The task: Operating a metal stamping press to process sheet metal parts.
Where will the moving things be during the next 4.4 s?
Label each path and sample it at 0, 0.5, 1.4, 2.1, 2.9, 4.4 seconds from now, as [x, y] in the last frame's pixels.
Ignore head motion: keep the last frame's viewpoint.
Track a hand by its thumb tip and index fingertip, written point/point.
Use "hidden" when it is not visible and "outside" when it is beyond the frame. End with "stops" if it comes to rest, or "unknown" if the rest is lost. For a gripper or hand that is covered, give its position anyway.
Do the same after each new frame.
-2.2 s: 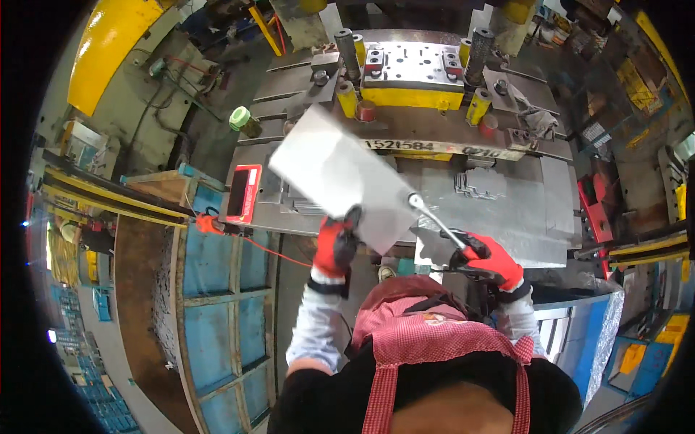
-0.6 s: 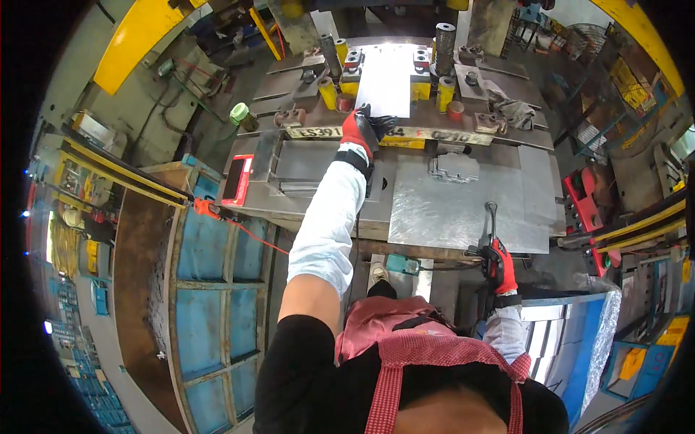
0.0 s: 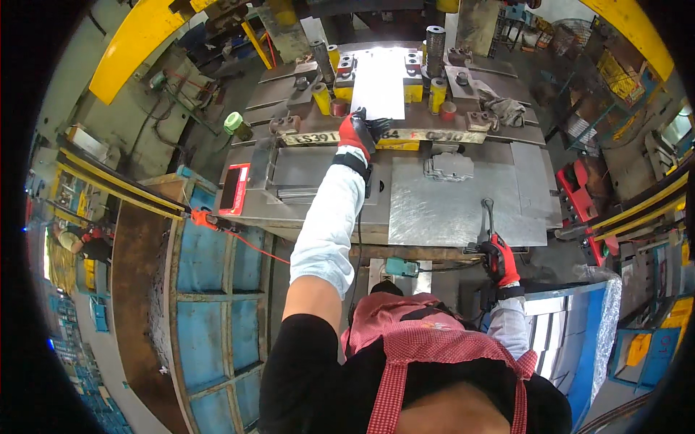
metal pickup tool with round head: [490, 225] [488, 223] [442, 130] [480, 190] [492, 214] [491, 215]
rectangular metal sheet: [380, 86] [378, 86] [375, 87] [375, 91] [379, 72] [379, 72]
left hand: [362, 107]/[372, 104] [355, 109]/[371, 105] [361, 108]/[373, 108] [361, 113]/[380, 115] [360, 192]/[358, 183] [355, 230]/[350, 211]
right hand: [489, 245]/[484, 247] [489, 243]/[485, 245] [449, 171]/[453, 145] [478, 214]/[482, 199] [487, 235]/[487, 235] [483, 235]/[486, 230]

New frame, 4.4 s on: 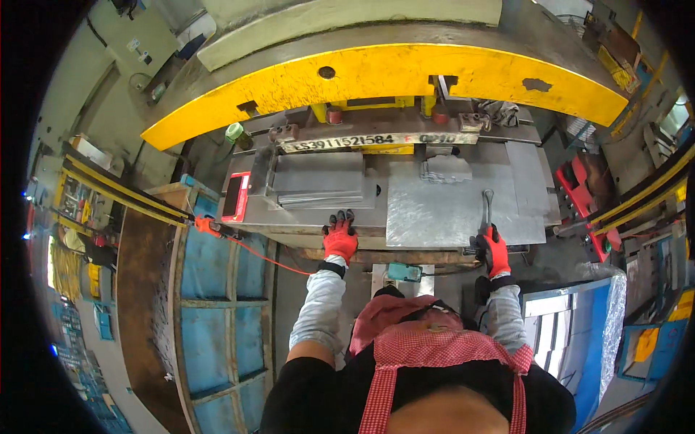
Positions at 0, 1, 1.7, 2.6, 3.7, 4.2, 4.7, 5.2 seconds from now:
metal pickup tool with round head: [489, 215] [425, 107] [482, 191] [403, 196] [475, 192] [485, 218] stops
rectangular metal sheet: [371, 78] [371, 78] [374, 81] [357, 173] [370, 90] stops
left hand: [355, 233]/[349, 215] [355, 220]/[350, 209] [374, 97]/[386, 97] [319, 142]/[330, 135] [359, 119]/[380, 117] stops
right hand: [481, 235]/[483, 229] [431, 138]/[433, 118] [480, 215]/[482, 206] [434, 234]/[424, 198] [474, 214]/[474, 202] [481, 239]/[482, 229] stops

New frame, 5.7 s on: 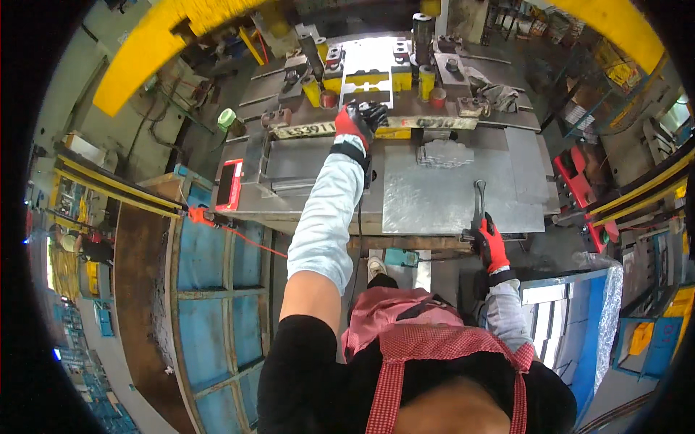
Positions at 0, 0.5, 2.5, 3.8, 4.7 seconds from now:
metal pickup tool with round head: [480, 205] [408, 86] [511, 159] [425, 164] [434, 130]
rectangular metal sheet: [304, 161] [304, 161] [304, 161] [362, 89] [365, 74]
left hand: [352, 101]/[372, 101] [354, 103]/[376, 103] [174, 261]/[179, 257] [345, 106]/[353, 101] [356, 100]/[371, 99]
right hand: [478, 228]/[483, 214] [415, 114]/[415, 99] [495, 176]/[495, 169] [441, 205]/[434, 179] [445, 166]/[443, 159]

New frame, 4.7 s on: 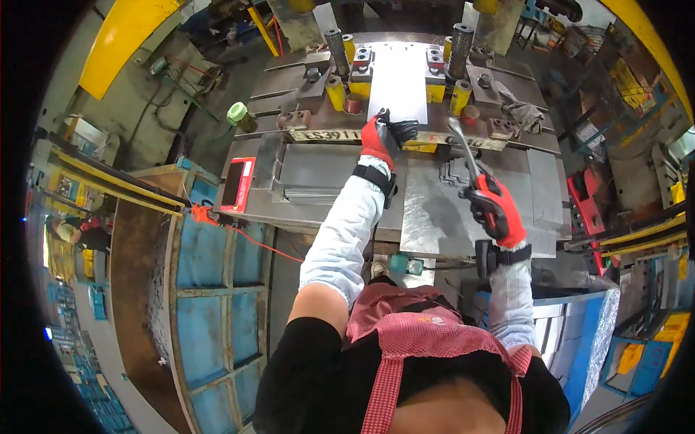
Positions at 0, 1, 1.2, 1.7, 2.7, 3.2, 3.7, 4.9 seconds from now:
metal pickup tool with round head: [468, 155] [500, 236] [499, 238] [497, 237] [427, 67] [490, 199] [511, 226] [507, 228]
rectangular metal sheet: [397, 84] [398, 81] [396, 83] [397, 84] [401, 86] [401, 72] stops
left hand: [383, 109]/[399, 110] [379, 104]/[393, 102] [381, 108]/[393, 106] [383, 107]/[397, 106] [385, 111]/[402, 116] [386, 94]/[402, 95] [376, 154]/[381, 160] [367, 231]/[363, 214]
right hand: [476, 196]/[473, 186] [504, 253]/[495, 256] [503, 258]/[492, 262] [500, 260]/[495, 258] [441, 85]/[434, 84] [492, 225]/[490, 222] [501, 247]/[502, 246] [498, 247]/[501, 250]

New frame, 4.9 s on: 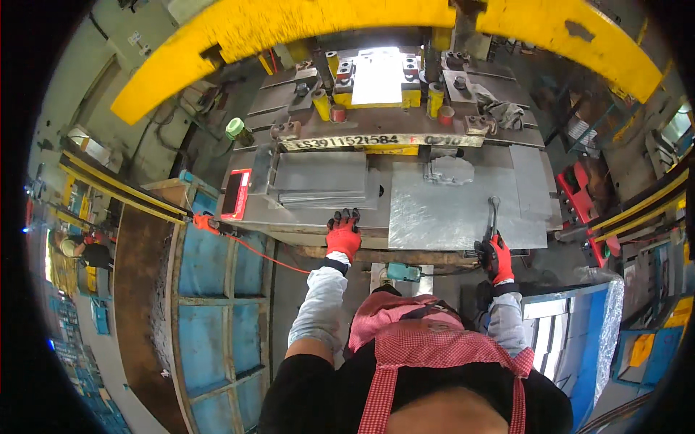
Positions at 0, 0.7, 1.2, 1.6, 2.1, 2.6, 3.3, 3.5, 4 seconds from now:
metal pickup tool with round head: [494, 220] [496, 220] [442, 118] [400, 68] [470, 191] [401, 194] [393, 85] [424, 89] [502, 232]
rectangular metal sheet: [378, 77] [378, 77] [378, 77] [378, 77] [372, 82] [366, 182] [369, 85] [375, 88] [379, 87]
left hand: [359, 232]/[355, 216] [359, 231]/[355, 215] [359, 229]/[355, 218] [374, 130]/[383, 132] [370, 103]/[377, 102] [333, 150]/[341, 144] [369, 116]/[390, 117] [370, 118]/[392, 119] [367, 116]/[386, 116]
right hand: [486, 239]/[489, 243] [488, 242]/[487, 240] [445, 155]/[452, 135] [405, 96]/[403, 93] [475, 216]/[477, 213] [440, 231]/[433, 194] [403, 97]/[401, 98] [427, 117]/[431, 106] [497, 251]/[499, 242]

